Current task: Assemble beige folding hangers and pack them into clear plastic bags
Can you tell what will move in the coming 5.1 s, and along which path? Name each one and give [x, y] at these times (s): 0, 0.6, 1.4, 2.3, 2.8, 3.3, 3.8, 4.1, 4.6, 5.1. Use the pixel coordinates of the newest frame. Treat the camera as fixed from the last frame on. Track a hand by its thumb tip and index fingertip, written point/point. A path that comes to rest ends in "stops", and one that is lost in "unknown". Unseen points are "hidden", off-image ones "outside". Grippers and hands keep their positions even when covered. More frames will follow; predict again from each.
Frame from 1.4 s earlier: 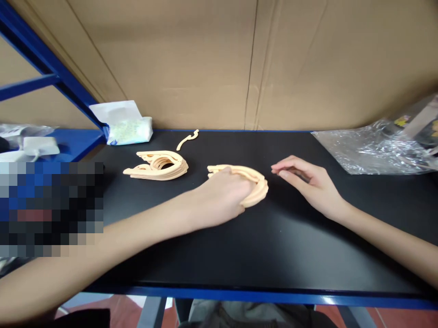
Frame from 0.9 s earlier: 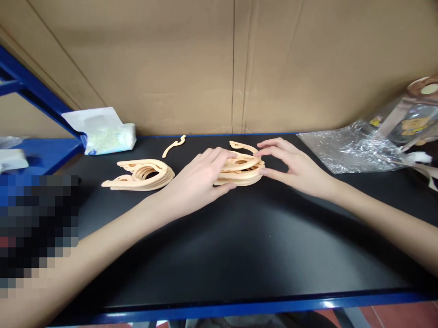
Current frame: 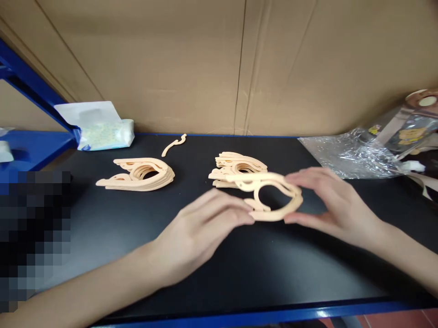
beige folding hanger: [267, 196] [258, 219] [258, 219] [258, 219] [258, 219] [258, 219] hidden hidden hidden hidden
beige folding hanger: [240, 165] [240, 165] [264, 209] [256, 216] [256, 216] hidden hidden hidden hidden hidden
stack of beige folding hangers: hidden hidden hidden [241, 167] [257, 188] [256, 216] [255, 236] [258, 235] [252, 223] [261, 230]
beige folding hanger missing a clip: hidden hidden hidden hidden [237, 165] [237, 165] [242, 168] [242, 170] [242, 170] [283, 208]
left hand: [235, 222]/[252, 222] [235, 202]/[238, 200] [207, 164]/[209, 160] [216, 177]/[216, 178] [231, 198]/[236, 197] [216, 175]/[218, 163] [219, 181]/[221, 175] [219, 179]/[220, 178] [218, 177]/[219, 176] [247, 220]/[253, 210]
right hand: [285, 218]/[285, 186] [264, 192]/[258, 176] [278, 227]/[280, 196] [268, 237]/[266, 193] [258, 205]/[260, 169] [278, 229]/[257, 196] [268, 270]/[247, 237] [267, 255]/[248, 229] [253, 259]/[239, 209] [283, 189]/[272, 191]

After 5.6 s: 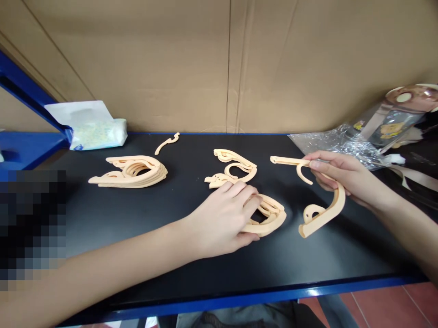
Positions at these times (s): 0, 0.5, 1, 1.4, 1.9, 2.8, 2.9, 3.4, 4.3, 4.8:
stack of beige folding hangers: [259, 215] [250, 217] [244, 214] [235, 152] [231, 161] [230, 167] [230, 167] [231, 164] [235, 173] [232, 167]
beige folding hanger missing a clip: [318, 187] [319, 185] [296, 186] [298, 197] stops
left hand: [258, 237]/[261, 204] [241, 243]/[255, 199] [220, 230]/[248, 196] [227, 170]/[241, 143] [222, 176]/[236, 149] unknown
right hand: [307, 161]/[299, 165] [311, 160]/[302, 163] [296, 167]/[298, 162] [247, 188]/[251, 158] [246, 185]/[241, 147] [244, 183]/[239, 161] [244, 183]/[239, 160] [242, 186]/[239, 151] [250, 188]/[239, 150] [244, 186]/[239, 153]

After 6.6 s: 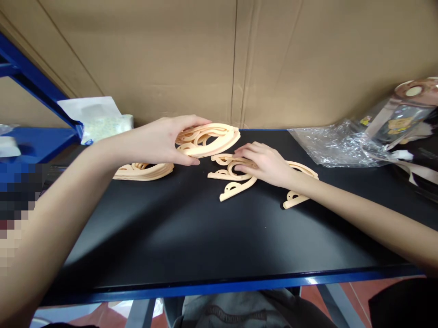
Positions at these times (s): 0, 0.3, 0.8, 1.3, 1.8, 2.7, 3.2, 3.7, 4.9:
stack of beige folding hangers: [208, 140] [212, 141] [218, 136] [216, 139] [223, 146] stops
beige folding hanger: [237, 179] [239, 180] [239, 171] [244, 185] [254, 192] [270, 192] [282, 191] [283, 189] [283, 184]
left hand: [201, 161]/[213, 126] [203, 161]/[216, 128] [210, 157]/[223, 125] [214, 157]/[220, 128] [224, 159]/[223, 131] [245, 171]/[249, 160] [243, 168]/[248, 175] [239, 170]/[248, 177] [243, 176]/[236, 191]
right hand: [236, 169]/[233, 163] [242, 204]/[229, 171] [240, 186]/[238, 160] [245, 205]/[236, 173] [254, 220]/[250, 180] [261, 180]/[257, 173] [265, 172]/[253, 172] [259, 194]/[256, 185] [276, 203]/[270, 201]

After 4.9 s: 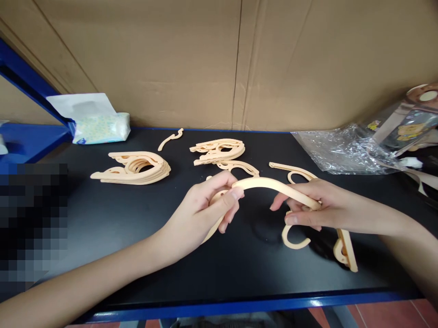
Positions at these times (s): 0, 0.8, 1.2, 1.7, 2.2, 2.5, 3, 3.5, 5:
beige folding hanger: [291, 199] [294, 185] [289, 237] [286, 217] [276, 197] [273, 197] [270, 200] [268, 196] [272, 204]
left hand: [246, 188]/[237, 203] [232, 170]/[246, 194] [257, 212]/[248, 221] [255, 210]/[253, 186] [249, 199]/[243, 175] [254, 213]/[245, 182] [252, 199]/[244, 183] [253, 195]/[240, 181] [256, 207]/[254, 214]
right hand: [281, 217]/[273, 212] [283, 169]/[277, 191] [263, 199]/[259, 242] [266, 188]/[259, 217] [277, 211]/[257, 177] [269, 200]/[258, 185] [268, 198]/[261, 182] [266, 200]/[261, 183] [269, 217]/[270, 213]

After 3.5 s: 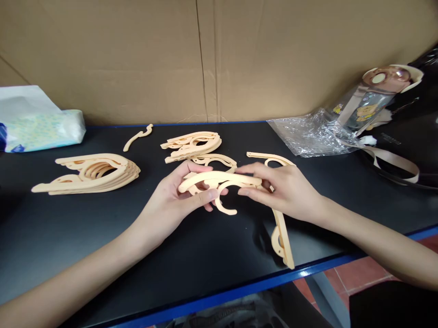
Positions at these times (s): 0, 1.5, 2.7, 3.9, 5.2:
beige folding hanger: [241, 188] [243, 195] [246, 194] [259, 156] [248, 204]
left hand: [223, 189]/[211, 176] [227, 201]/[227, 208] [231, 206]/[239, 205] [219, 183]/[216, 199] [205, 199]/[207, 212]
right hand: [239, 192]/[236, 176] [240, 209]/[244, 205] [240, 209]/[248, 214] [259, 157]/[256, 148] [233, 200]/[244, 211]

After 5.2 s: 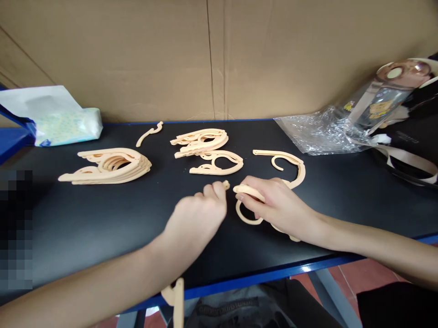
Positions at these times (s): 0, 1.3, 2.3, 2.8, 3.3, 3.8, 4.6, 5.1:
beige folding hanger: [253, 199] [256, 220] [254, 215] [251, 214] [251, 241] [241, 224] [255, 210] [252, 208]
beige hanger arm: [192, 241] [184, 197] [208, 211] [186, 215] [206, 185] [206, 202] [213, 206] [207, 211]
small beige hanger clip: hidden hidden [239, 172] [242, 185] [234, 181] stops
left hand: [212, 192]/[213, 205] [232, 202]/[239, 192] [210, 192]/[216, 195] [213, 186]/[216, 195] [194, 166]/[195, 166] [197, 181]/[206, 185] [223, 208]/[220, 211] [227, 200]/[228, 206]
right hand: [239, 194]/[249, 204] [237, 203]/[246, 219] [245, 178]/[243, 177] [238, 206]/[237, 193] [233, 224]/[236, 225] [232, 211]/[243, 208] [235, 197]/[239, 198] [232, 194]/[237, 190]

